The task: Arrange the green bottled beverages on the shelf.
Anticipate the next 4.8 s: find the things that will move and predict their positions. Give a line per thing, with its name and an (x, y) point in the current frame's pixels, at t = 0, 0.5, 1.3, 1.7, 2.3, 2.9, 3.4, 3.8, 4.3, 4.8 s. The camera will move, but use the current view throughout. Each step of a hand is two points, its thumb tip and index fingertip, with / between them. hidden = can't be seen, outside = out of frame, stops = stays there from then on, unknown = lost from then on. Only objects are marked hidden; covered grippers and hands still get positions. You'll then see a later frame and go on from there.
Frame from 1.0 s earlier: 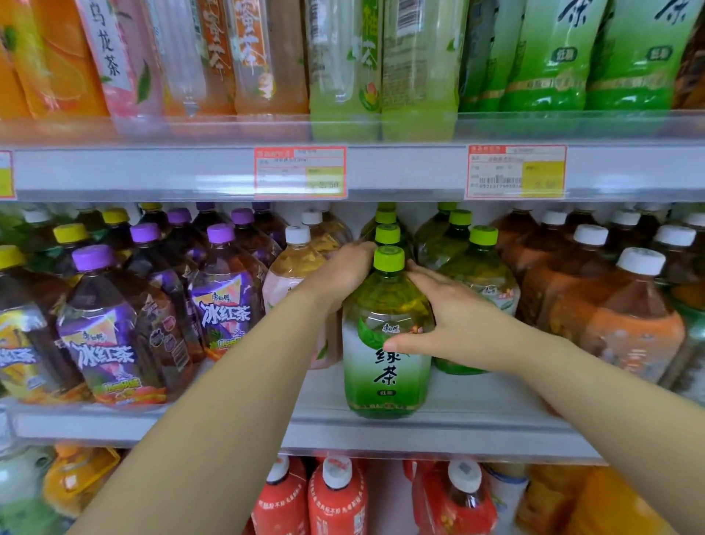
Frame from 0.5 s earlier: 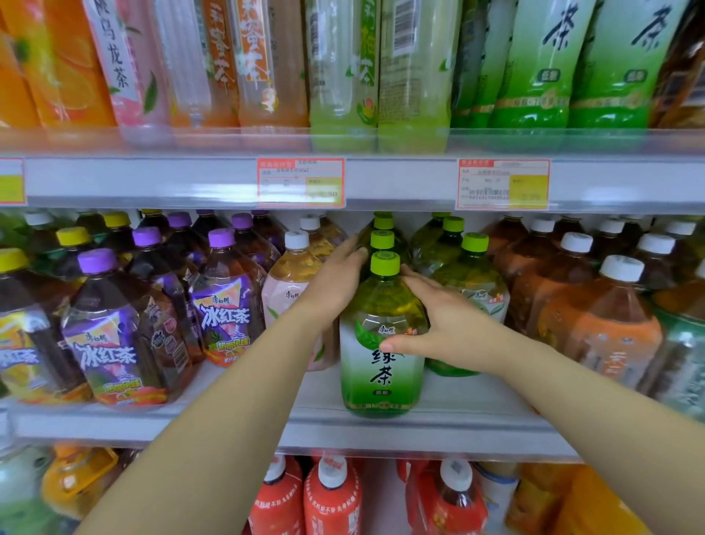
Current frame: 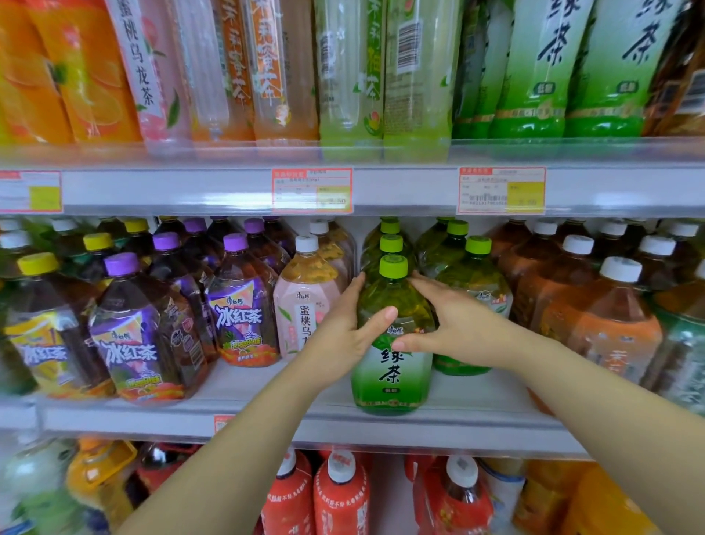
green tea bottle with green cap: (392, 342) (398, 340) (405, 342) (407, 343) (407, 339) (405, 341) (404, 334) (407, 335) (404, 338) (406, 342)
green tea bottle with green cap: (471, 304) (471, 304) (481, 340) stops
green tea bottle with green cap: (447, 263) (447, 263) (447, 263) (447, 263) (450, 272) (459, 287) stops
green tea bottle with green cap: (434, 243) (434, 243) (434, 243) (434, 243) (434, 243) (434, 243) (440, 246) (445, 252) (451, 254) (451, 254)
left hand: (396, 308)/(369, 267) (410, 305)/(372, 260) (434, 332)/(422, 267) (436, 333)/(424, 266) (433, 333)/(419, 268) (440, 336)/(419, 266) (431, 334)/(420, 269) stops
right hand: (386, 345)/(394, 270) (398, 343)/(408, 270) (457, 342)/(445, 278) (521, 260)/(515, 219) (440, 237)/(439, 223) (452, 228)/(443, 223) (438, 239)/(438, 222) (442, 235)/(456, 242) (457, 231)/(452, 224) (457, 318)/(477, 280)

